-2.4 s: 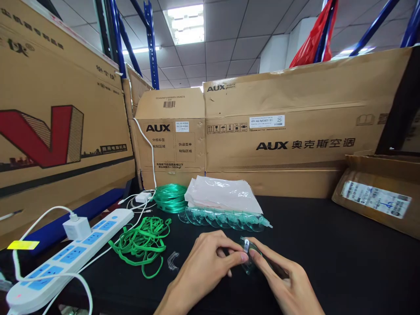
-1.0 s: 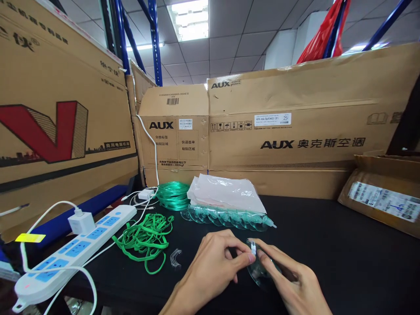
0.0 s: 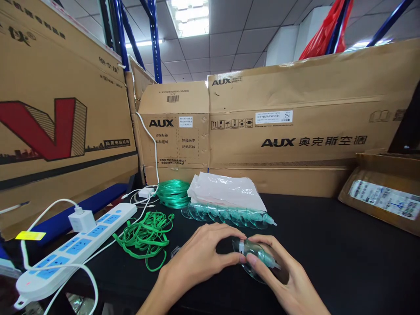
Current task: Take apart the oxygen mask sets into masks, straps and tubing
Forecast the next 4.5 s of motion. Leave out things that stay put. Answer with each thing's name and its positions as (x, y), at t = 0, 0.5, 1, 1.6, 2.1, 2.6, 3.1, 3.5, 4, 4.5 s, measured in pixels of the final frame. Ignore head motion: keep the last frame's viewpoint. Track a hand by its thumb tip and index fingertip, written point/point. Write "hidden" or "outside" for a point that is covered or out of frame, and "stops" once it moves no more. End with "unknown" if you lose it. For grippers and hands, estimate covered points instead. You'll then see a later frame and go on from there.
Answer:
clear green oxygen mask: (257, 258) (254, 257) (257, 261) (253, 261) (252, 263) (249, 255) (265, 197) (272, 214) (273, 223) (269, 221)
metal nose clip: (241, 248) (238, 249) (242, 251) (230, 231) (179, 257) (178, 254) hidden hidden hidden hidden
left hand: (250, 263)/(252, 240) (247, 263)/(247, 243) (248, 265)/(256, 244) (233, 239)/(237, 224) (191, 261)/(187, 260) (186, 264)/(191, 245) (233, 227)/(235, 223) (251, 217)/(252, 208) (251, 219)/(253, 211) (247, 218)/(252, 203)
right hand: (248, 252)/(248, 247) (244, 258)/(242, 248) (248, 250)/(245, 249) (247, 251)/(247, 256) (246, 255)/(246, 259) (246, 249)/(246, 246) (257, 193)/(251, 185) (271, 212)/(263, 205) (266, 220)/(257, 212) (265, 223)/(257, 212)

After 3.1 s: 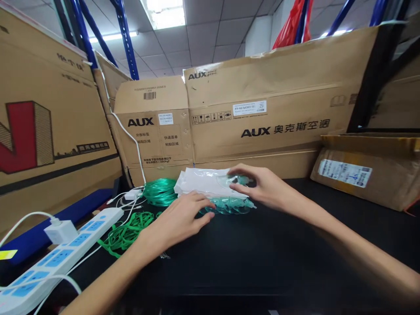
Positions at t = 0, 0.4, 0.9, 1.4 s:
clear green oxygen mask: (239, 183) (250, 197) (251, 205) (249, 204)
left hand: (213, 214)/(215, 210) (232, 203)/(233, 195) (232, 205)/(234, 198) (228, 205)/(232, 191)
right hand: (231, 180)/(228, 174) (248, 196)/(243, 190) (245, 203)/(238, 198) (245, 206)/(239, 198)

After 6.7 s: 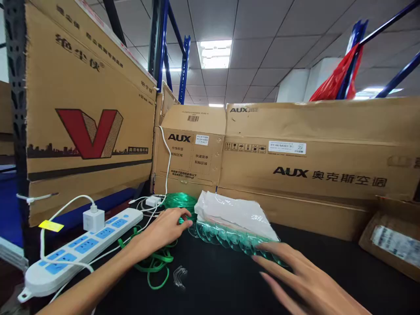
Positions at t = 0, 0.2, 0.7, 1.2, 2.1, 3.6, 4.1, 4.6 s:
clear green oxygen mask: (194, 227) (192, 229) (193, 228) (185, 217) (237, 290) (245, 296) (241, 295) (249, 299)
metal nose clip: hidden hidden hidden hidden (182, 275) (222, 290) (226, 290) (230, 290)
left hand: (192, 222)/(191, 219) (191, 235)/(196, 222) (192, 231)/(194, 224) (180, 218)/(182, 211) (189, 293)/(191, 274) (224, 298)/(233, 278) (227, 305)/(233, 282) (232, 307)/(235, 290)
right hand: (269, 282)/(252, 264) (223, 240)/(211, 231) (213, 237)/(200, 225) (221, 248)/(211, 225) (232, 298)/(226, 269) (236, 302)/(233, 287) (238, 304)/(232, 280) (243, 304)/(234, 288)

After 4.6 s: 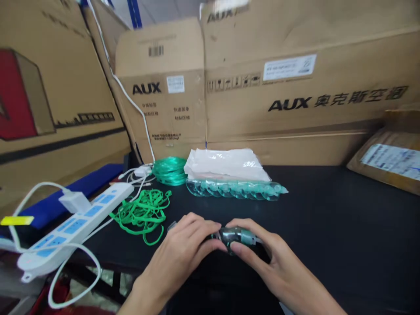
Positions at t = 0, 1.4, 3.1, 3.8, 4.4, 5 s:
clear green oxygen mask: (236, 238) (242, 236) (240, 236) (243, 239) (247, 243) (249, 245)
metal nose clip: (219, 234) (231, 227) (231, 229) (233, 231) (236, 237) (238, 238)
left hand: (220, 248)/(223, 234) (227, 227)/(228, 239) (225, 227)/(232, 241) (227, 229)/(230, 245) (229, 233)/(231, 249) (236, 239)/(237, 249)
right hand: (230, 244)/(223, 231) (237, 231)/(233, 222) (232, 236)/(230, 229) (236, 232)/(232, 233) (238, 240)/(242, 249) (240, 244)/(240, 250)

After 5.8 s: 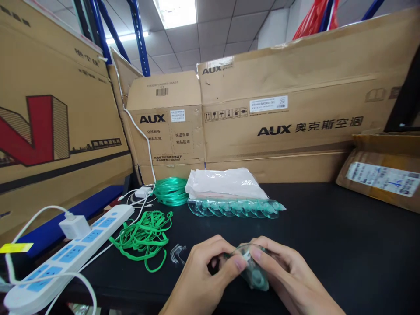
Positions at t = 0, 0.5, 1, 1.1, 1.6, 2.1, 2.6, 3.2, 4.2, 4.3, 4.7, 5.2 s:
clear green oxygen mask: (254, 268) (252, 262) (247, 267) (247, 267) (248, 271) (254, 269) (243, 243) (236, 244) (236, 250) (237, 250) (237, 251) (249, 239)
metal nose clip: (246, 256) (245, 251) (240, 252) (240, 253) (238, 257) (242, 258) (232, 241) (224, 234) (226, 246) (226, 246) (227, 247) (239, 232)
green elastic strap: hidden hidden hidden hidden hidden hidden hidden hidden (145, 222) (144, 221) (143, 193) (211, 153)
left hand: (241, 252)/(243, 267) (231, 248)/(238, 254) (229, 248)/(233, 263) (230, 247)/(232, 264) (233, 253)/(235, 267) (239, 256)/(242, 268) (228, 234)/(236, 249) (229, 234)/(235, 241) (151, 224)/(151, 217) (150, 219)/(149, 217) (146, 172)/(148, 171) (210, 146)/(213, 138)
right hand: (249, 244)/(246, 263) (257, 237)/(245, 252) (251, 244)/(239, 253) (249, 243)/(238, 253) (250, 246)/(241, 266) (251, 241)/(251, 263) (242, 248)/(239, 230) (236, 255)/(233, 233) (233, 252)/(230, 242) (233, 255)/(230, 242) (234, 252)/(230, 241) (246, 239)/(238, 225)

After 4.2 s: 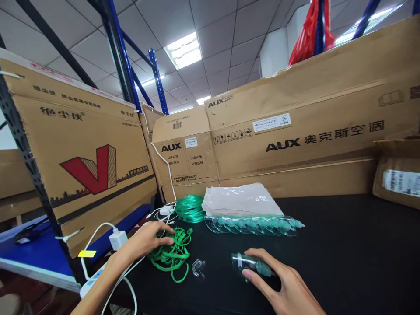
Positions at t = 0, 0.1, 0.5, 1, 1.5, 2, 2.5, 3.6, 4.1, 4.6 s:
clear green oxygen mask: (249, 265) (249, 265) (250, 266) (261, 255) (286, 255) (285, 256) (272, 251) (271, 253) (270, 253) (265, 258)
metal nose clip: (240, 261) (239, 260) (240, 261) (250, 248) (275, 243) (275, 244) hidden hidden hidden hidden
green elastic strap: (169, 237) (169, 236) (168, 212) (215, 180) (245, 260) (251, 253) (251, 253) (260, 268) (260, 269) (259, 281)
left hand: (174, 239)/(174, 233) (174, 234)/(173, 233) (169, 195)/(170, 193) (213, 175)/(216, 168) (235, 251)/(234, 260) (257, 255)/(254, 238) (255, 259)/(263, 259) (256, 257)/(263, 255) (256, 259)/(265, 257) (262, 265)/(269, 263)
right hand: (245, 266)/(243, 257) (245, 269)/(244, 258) (246, 266)/(243, 256) (255, 254)/(250, 242) (277, 247)/(275, 242) (276, 249)/(275, 244) (267, 244)/(267, 242) (270, 245)/(269, 243) (266, 245)/(266, 242) (264, 248)/(258, 244)

